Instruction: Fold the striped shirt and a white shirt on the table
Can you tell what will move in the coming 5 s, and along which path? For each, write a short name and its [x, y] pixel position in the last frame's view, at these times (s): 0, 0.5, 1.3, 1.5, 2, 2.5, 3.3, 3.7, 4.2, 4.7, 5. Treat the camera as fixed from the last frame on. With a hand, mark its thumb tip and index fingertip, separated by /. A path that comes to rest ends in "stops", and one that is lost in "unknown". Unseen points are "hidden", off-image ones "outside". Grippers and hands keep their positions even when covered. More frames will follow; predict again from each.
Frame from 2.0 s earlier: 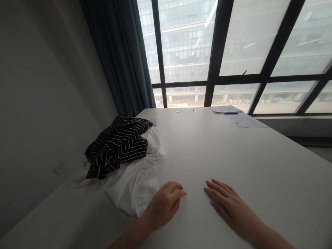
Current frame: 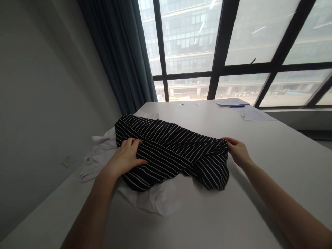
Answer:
black shirt with white stripes: [169, 151] [172, 151] [180, 154] [181, 158] [180, 156] [182, 158] [181, 153] [180, 158] [180, 155] stops
left hand: [146, 161]/[143, 145] [149, 148]/[149, 148] [167, 155]/[167, 157] [171, 170]/[170, 164] [175, 191]/[179, 175] [181, 192]/[182, 181] [187, 167]/[187, 169] [170, 146]/[170, 153] [172, 146]/[173, 149] [183, 165]/[182, 148] [174, 150]/[177, 154]
right hand: [222, 142]/[221, 140] [226, 141]/[221, 138] [217, 144]/[215, 146] [222, 144]/[219, 143] [218, 197]/[195, 174] [218, 193]/[203, 185] [209, 166]/[204, 166] [205, 174]/[195, 155] [209, 146]/[204, 148] [210, 146]/[207, 150] [208, 147]/[203, 150]

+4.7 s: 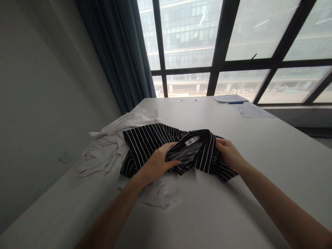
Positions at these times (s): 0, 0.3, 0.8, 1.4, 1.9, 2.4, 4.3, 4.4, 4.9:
black shirt with white stripes: [177, 149] [177, 150] [179, 151] [177, 149] [177, 149] [178, 148] [188, 147] [188, 147] [211, 145]
left hand: [182, 161]/[180, 144] [172, 146]/[175, 150] [167, 143]/[171, 146] [163, 142]/[169, 139] [176, 150]/[172, 143] [178, 150]/[174, 153] [154, 136]/[153, 142] [151, 135]/[151, 140] [162, 149]/[160, 149]
right hand: [208, 141]/[206, 146] [207, 143]/[202, 146] [202, 160]/[196, 137] [205, 152]/[209, 152] [207, 146]/[203, 138] [204, 152]/[200, 142] [228, 130]/[232, 137] [228, 130]/[232, 137] [255, 119]/[258, 127]

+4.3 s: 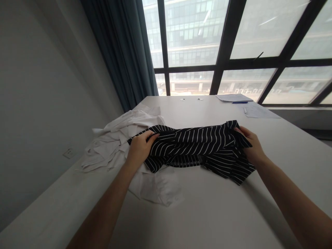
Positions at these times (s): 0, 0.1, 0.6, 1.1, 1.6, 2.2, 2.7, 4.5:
black shirt with white stripes: [192, 145] [192, 145] [215, 144] [215, 148] [212, 151] [196, 155] [197, 156] [215, 168]
left hand: [158, 133]/[156, 139] [155, 132]/[154, 137] [165, 147]/[163, 147] [158, 141]/[154, 142] [134, 136]/[132, 137] [140, 135]/[145, 130] [195, 148]/[194, 134] [183, 133]/[186, 132]
right hand: [233, 129]/[237, 137] [233, 129]/[236, 136] [262, 119]/[265, 127] [273, 117]/[272, 123] unknown

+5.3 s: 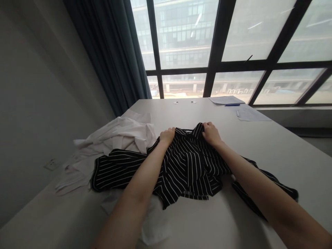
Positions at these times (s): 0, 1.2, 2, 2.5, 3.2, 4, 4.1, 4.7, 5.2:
black shirt with white stripes: [191, 166] [192, 162] [192, 162] [192, 170] [202, 185] [208, 205] [207, 204] [203, 201] [204, 201]
left hand: [172, 132]/[174, 131] [180, 148]/[182, 144] [168, 162]/[174, 161] [163, 154]/[168, 152] [171, 182]/[176, 180] outside outside [154, 190]/[157, 177] [124, 160]/[127, 156]
right hand: [205, 130]/[202, 126] [234, 150]/[233, 142] [279, 177]/[272, 175] [231, 198]/[228, 199] [248, 217]/[239, 210] unknown

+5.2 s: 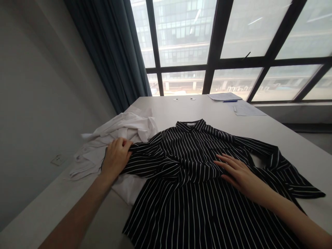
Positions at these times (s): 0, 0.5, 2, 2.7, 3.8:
black shirt with white stripes: [201, 181] [201, 179] [195, 170] [194, 170] [198, 175]
left hand: [130, 148]/[132, 145] [135, 99]/[134, 97] [161, 129]/[162, 127] [155, 159]/[158, 150] [141, 198]/[144, 196]
right hand: [222, 176]/[214, 162] [196, 160]/[192, 151] [195, 134]/[196, 128] [202, 136]/[201, 129] [272, 187]/[276, 179]

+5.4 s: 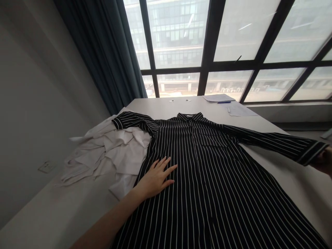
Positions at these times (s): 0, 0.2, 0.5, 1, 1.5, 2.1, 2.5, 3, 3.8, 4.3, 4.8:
left hand: [174, 181]/[177, 166] [173, 182]/[177, 167] [178, 160]/[180, 153] [179, 147]/[177, 139] unknown
right hand: [322, 136]/[295, 143] [311, 138]/[305, 139] [238, 144]/[233, 141] [216, 144]/[215, 137] [215, 139]/[213, 134] [203, 144]/[200, 139] [215, 142]/[215, 136] [207, 146]/[203, 139] [202, 152]/[195, 151] [202, 154]/[195, 153] [205, 158]/[195, 156]

